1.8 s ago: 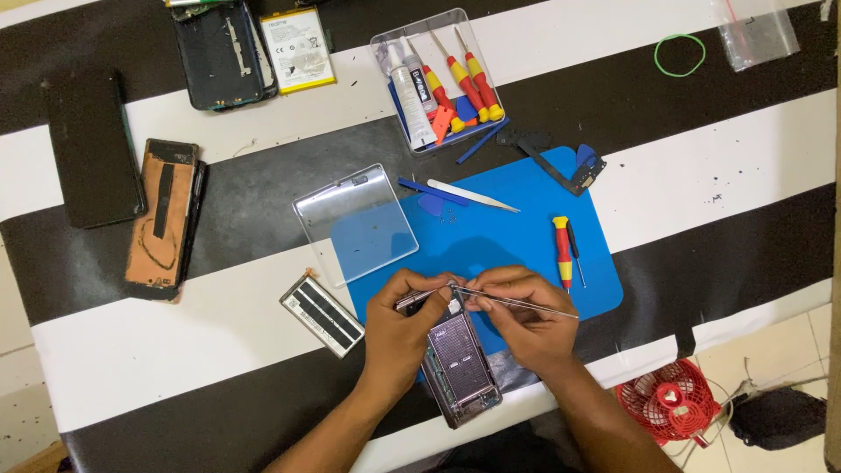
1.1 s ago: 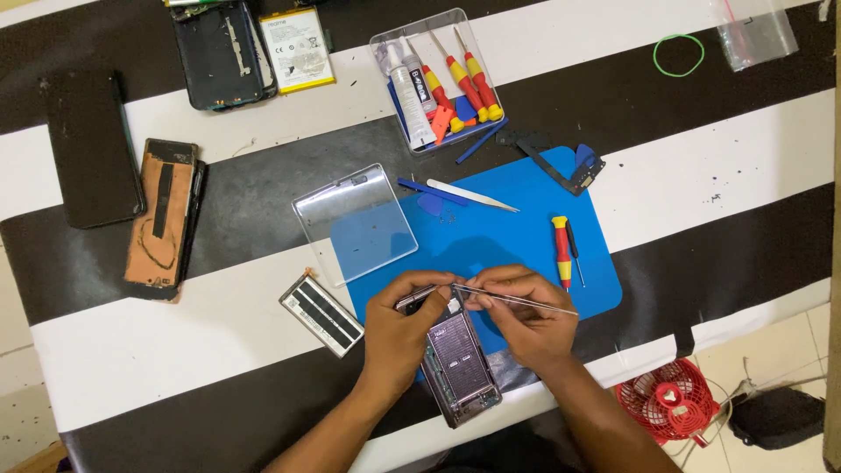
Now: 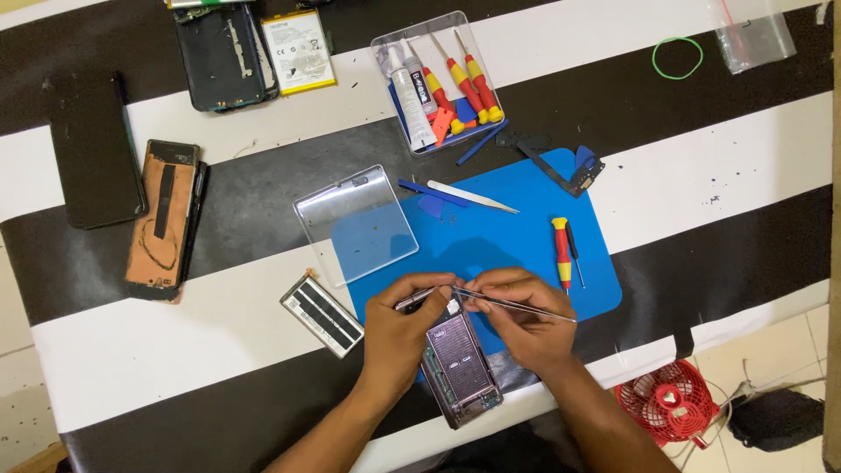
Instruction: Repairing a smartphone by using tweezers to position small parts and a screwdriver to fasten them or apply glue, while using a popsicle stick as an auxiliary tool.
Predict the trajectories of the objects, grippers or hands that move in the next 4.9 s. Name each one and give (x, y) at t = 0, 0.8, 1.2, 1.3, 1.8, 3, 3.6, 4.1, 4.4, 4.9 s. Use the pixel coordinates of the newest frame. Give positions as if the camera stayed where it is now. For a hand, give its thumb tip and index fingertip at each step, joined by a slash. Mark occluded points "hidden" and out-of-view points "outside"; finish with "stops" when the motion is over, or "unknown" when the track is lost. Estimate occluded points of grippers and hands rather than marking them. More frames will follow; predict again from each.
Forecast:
silver metal tweezers: (516, 306) (515, 306) (515, 305) (515, 303) (516, 303) (515, 301) (517, 299) (517, 300) (517, 300) (521, 289)

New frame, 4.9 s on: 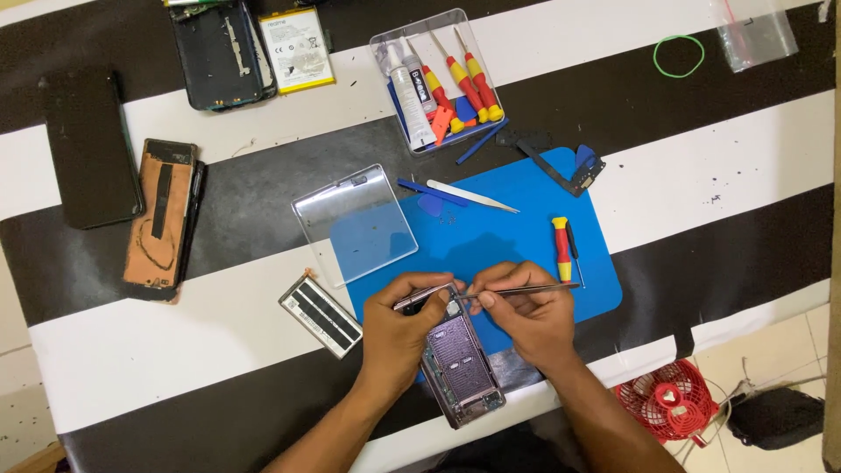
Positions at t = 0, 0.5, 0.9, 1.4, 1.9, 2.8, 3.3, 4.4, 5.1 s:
silver metal tweezers: (520, 290) (519, 285) (517, 280) (518, 278) (528, 277) (504, 237) stops
red and yellow screwdriver: (562, 250) (562, 250) (562, 250) (562, 250) (562, 250) (562, 250) (539, 247) (515, 254) (507, 234)
left hand: (450, 291)/(452, 279) (453, 290)/(454, 278) (452, 292)/(454, 278) (457, 292)/(456, 276) (455, 292)/(452, 281) (450, 289)/(451, 269) (445, 284)/(445, 266) stops
right hand: (481, 300)/(487, 293) (481, 293)/(486, 286) (479, 289)/(485, 285) (480, 285)/(487, 283) (497, 285)/(502, 278) (547, 258)/(574, 224) (541, 255)/(563, 205) (518, 260)/(558, 224) (517, 232)/(541, 196)

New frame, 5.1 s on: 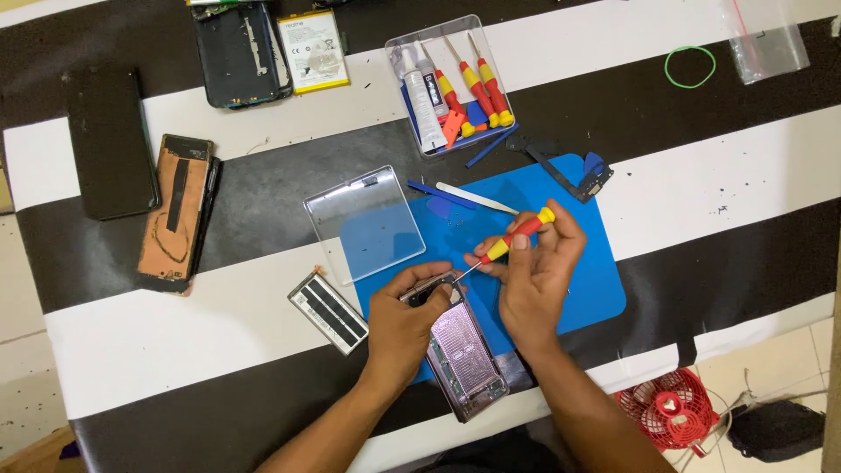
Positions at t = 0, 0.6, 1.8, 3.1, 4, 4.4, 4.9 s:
red and yellow screwdriver: (514, 238) (510, 236) (525, 274) (495, 283) (503, 281) (497, 277) (487, 273)
right hand: (524, 236)/(548, 201) (522, 232)/(544, 201) (520, 278)/(562, 263) (482, 294)/(512, 281) (493, 283)/(506, 276) (482, 286)/(509, 269) (473, 280)/(492, 260)

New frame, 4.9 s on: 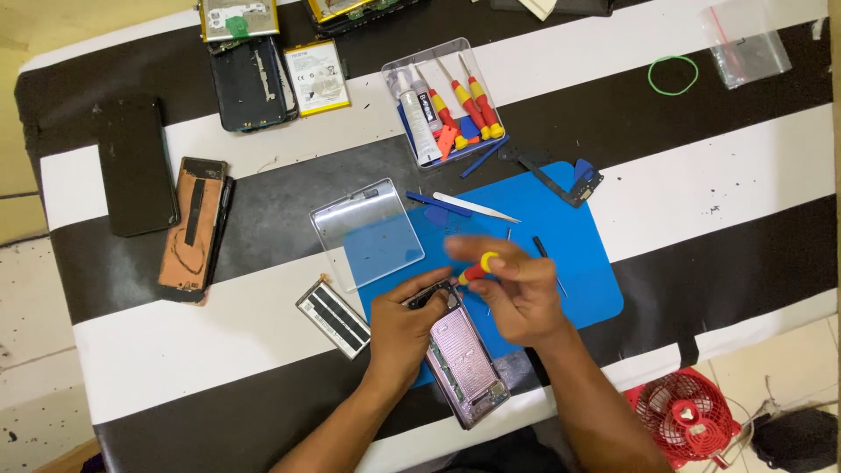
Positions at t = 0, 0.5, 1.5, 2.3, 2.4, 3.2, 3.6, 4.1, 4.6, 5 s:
opened pink smartphone frame: (457, 355) (456, 360) (470, 370) (415, 302) (415, 303) (436, 320) stops
red and yellow screwdriver: (474, 271) (469, 298) (639, 287) (484, 325) (492, 326) (484, 172) (481, 183) (485, 194) (488, 206) (501, 221)
left hand: (447, 295)/(449, 266) (448, 295)/(447, 268) (475, 346)/(477, 286) (389, 276)/(401, 231) (398, 268)/(403, 240) (439, 283)/(453, 255) stops
right hand: (467, 281)/(482, 260) (463, 280)/(475, 266) (596, 265)/(642, 219) (468, 337)/(464, 304) (483, 351)/(476, 287) (501, 213)/(533, 158) (488, 202)/(530, 148) (484, 205)/(520, 150) (494, 224)/(529, 157) (507, 244)/(537, 187)

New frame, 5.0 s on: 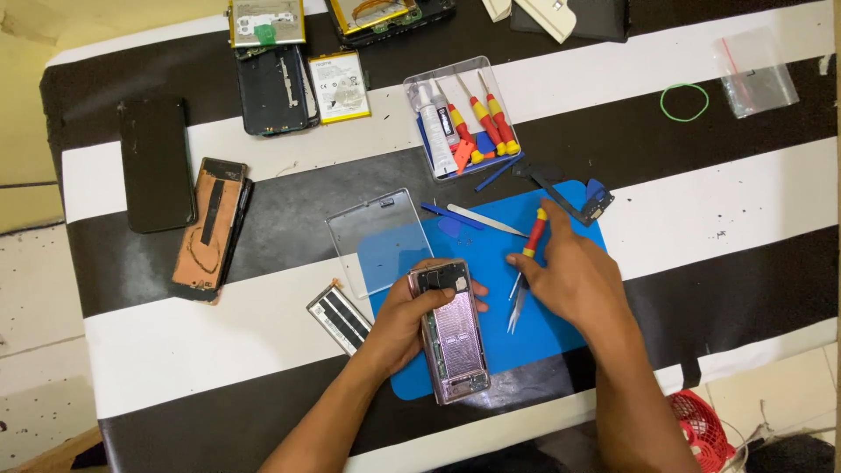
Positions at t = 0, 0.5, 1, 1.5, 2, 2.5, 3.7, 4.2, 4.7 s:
shiny pointed tweezers: (488, 221) (504, 200) (515, 220) (527, 229) (535, 247) (530, 262) (522, 256) (545, 271) (511, 339)
blue plastic pry stick: (499, 172) (514, 161) stops
left hand: (456, 296)/(470, 267) (460, 299)/(472, 270) (454, 295)/(468, 266) (452, 294)/(467, 266) (466, 298)/(479, 268) (465, 295)/(480, 265) (462, 296)/(477, 263) (457, 305)/(474, 267) (476, 309)/(468, 277)
right hand: (519, 258)/(551, 203) (520, 225)/(518, 211) (527, 237)/(520, 207) (497, 240)/(506, 229) (497, 262)/(501, 257) (494, 254)/(501, 255) (491, 254)/(492, 250) (510, 257)/(513, 258) (486, 310)/(485, 311)

